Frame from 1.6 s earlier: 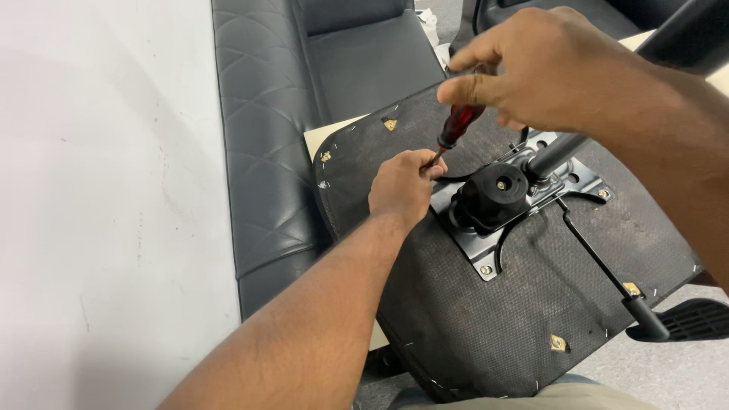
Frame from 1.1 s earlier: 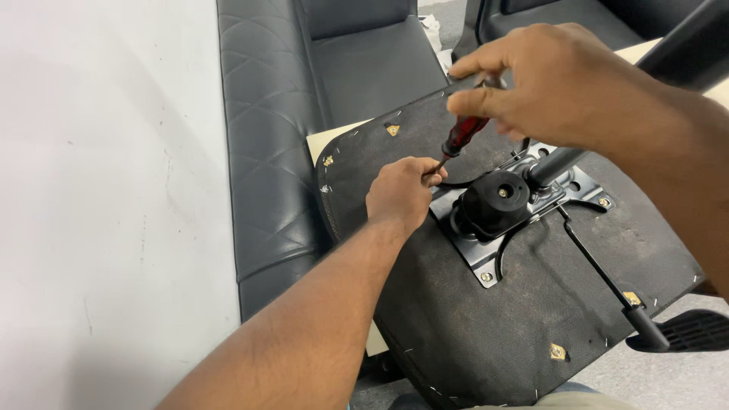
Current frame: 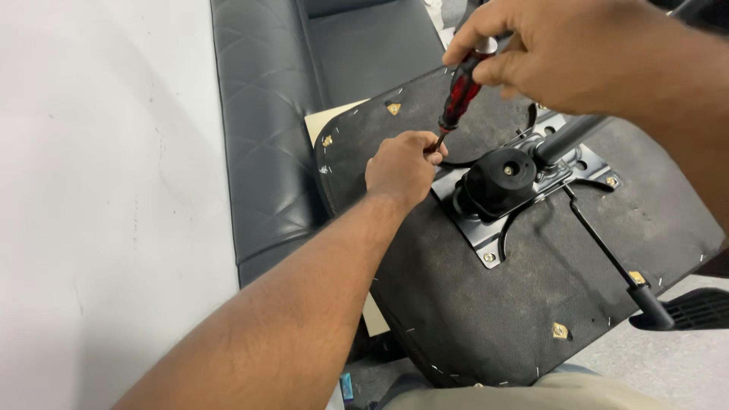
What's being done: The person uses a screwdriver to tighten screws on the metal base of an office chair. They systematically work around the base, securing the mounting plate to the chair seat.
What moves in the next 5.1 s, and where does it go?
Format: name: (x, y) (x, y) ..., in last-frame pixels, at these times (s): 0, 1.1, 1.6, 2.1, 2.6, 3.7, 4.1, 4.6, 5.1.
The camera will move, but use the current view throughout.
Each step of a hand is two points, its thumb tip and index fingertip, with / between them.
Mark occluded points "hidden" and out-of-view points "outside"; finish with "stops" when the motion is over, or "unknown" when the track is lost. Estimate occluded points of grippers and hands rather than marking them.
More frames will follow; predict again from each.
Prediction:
left hand: (438, 151)/(441, 155) (437, 145)/(446, 154) (440, 146)/(447, 155) (439, 152)/(449, 161) (446, 143)/(450, 165) stops

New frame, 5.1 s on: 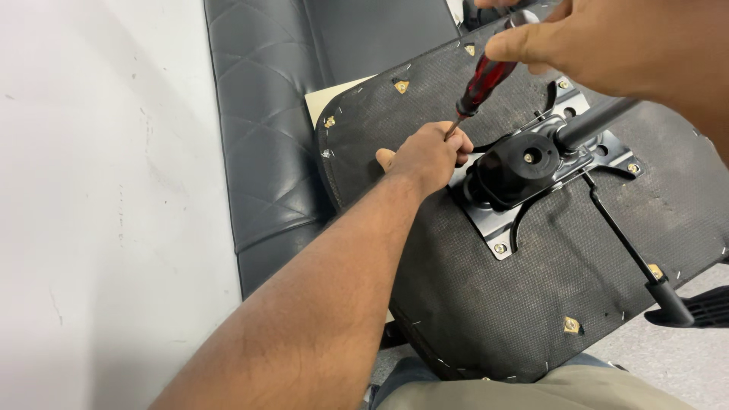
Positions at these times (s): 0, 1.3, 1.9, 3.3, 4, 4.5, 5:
red and black screwdriver: (480, 88) (484, 90) (476, 87) (485, 78) (492, 88) (477, 85) (495, 83)
left hand: (456, 136)/(468, 154) (453, 142)/(465, 146) (447, 140)/(451, 139) (450, 148)/(462, 133) (454, 139)/(473, 115) (447, 151)/(458, 127) (457, 140)/(462, 144)
right hand: (491, 40)/(502, 30) (499, 40)/(520, 29) (501, 53)/(501, 28) unknown

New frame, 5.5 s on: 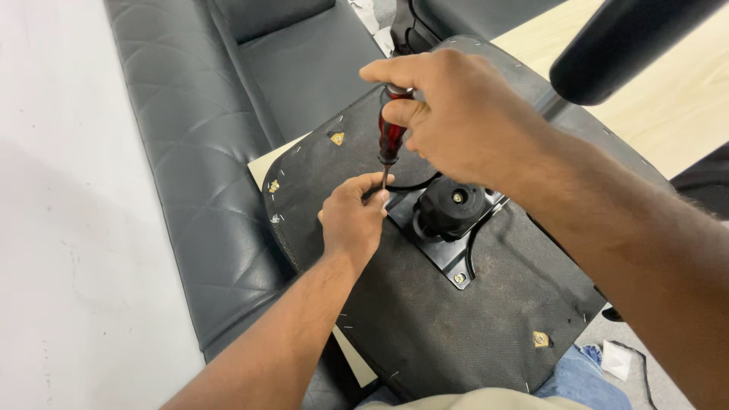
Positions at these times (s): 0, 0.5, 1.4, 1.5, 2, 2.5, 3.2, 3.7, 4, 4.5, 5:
red and black screwdriver: (391, 140) (395, 146) (392, 148) (395, 146) (401, 149) (397, 143) (384, 138) (385, 146) (397, 154) (388, 144) (387, 143)
left hand: (388, 192)/(391, 182) (391, 200)/(388, 196) (390, 199)/(378, 195) (391, 199)/(378, 198) (388, 197)/(376, 195) (384, 197)/(373, 196) stops
right hand: (389, 107)/(374, 76) (400, 118)/(393, 89) (374, 116)/(412, 122) (375, 112)/(418, 122) (382, 121)/(407, 114) (383, 117)/(406, 96) (381, 106)/(392, 87) (383, 117)/(413, 115) (381, 127)/(380, 95) (356, 113)/(371, 105) (362, 118)/(385, 88)

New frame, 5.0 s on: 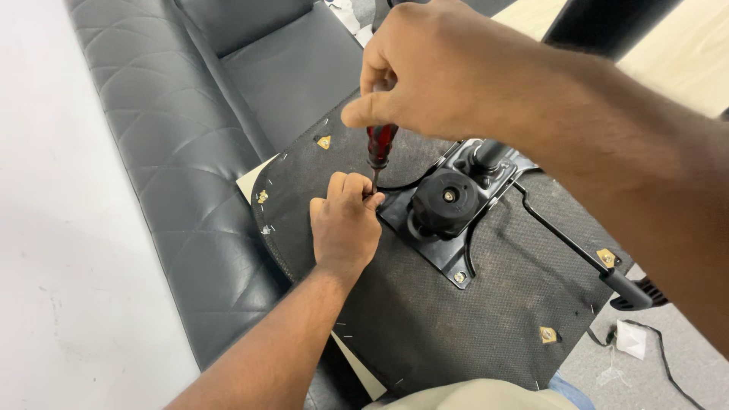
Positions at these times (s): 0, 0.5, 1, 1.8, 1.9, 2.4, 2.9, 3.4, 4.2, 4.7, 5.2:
right hand: (348, 119)/(370, 84) (382, 117)/(403, 96) (372, 117)/(400, 111) (373, 121)/(361, 90) (378, 111)/(385, 99) (375, 117)/(362, 105) (368, 118)/(360, 100) (351, 122)/(349, 102) (374, 104)/(408, 102) (375, 98)/(374, 90) (381, 116)/(379, 94)

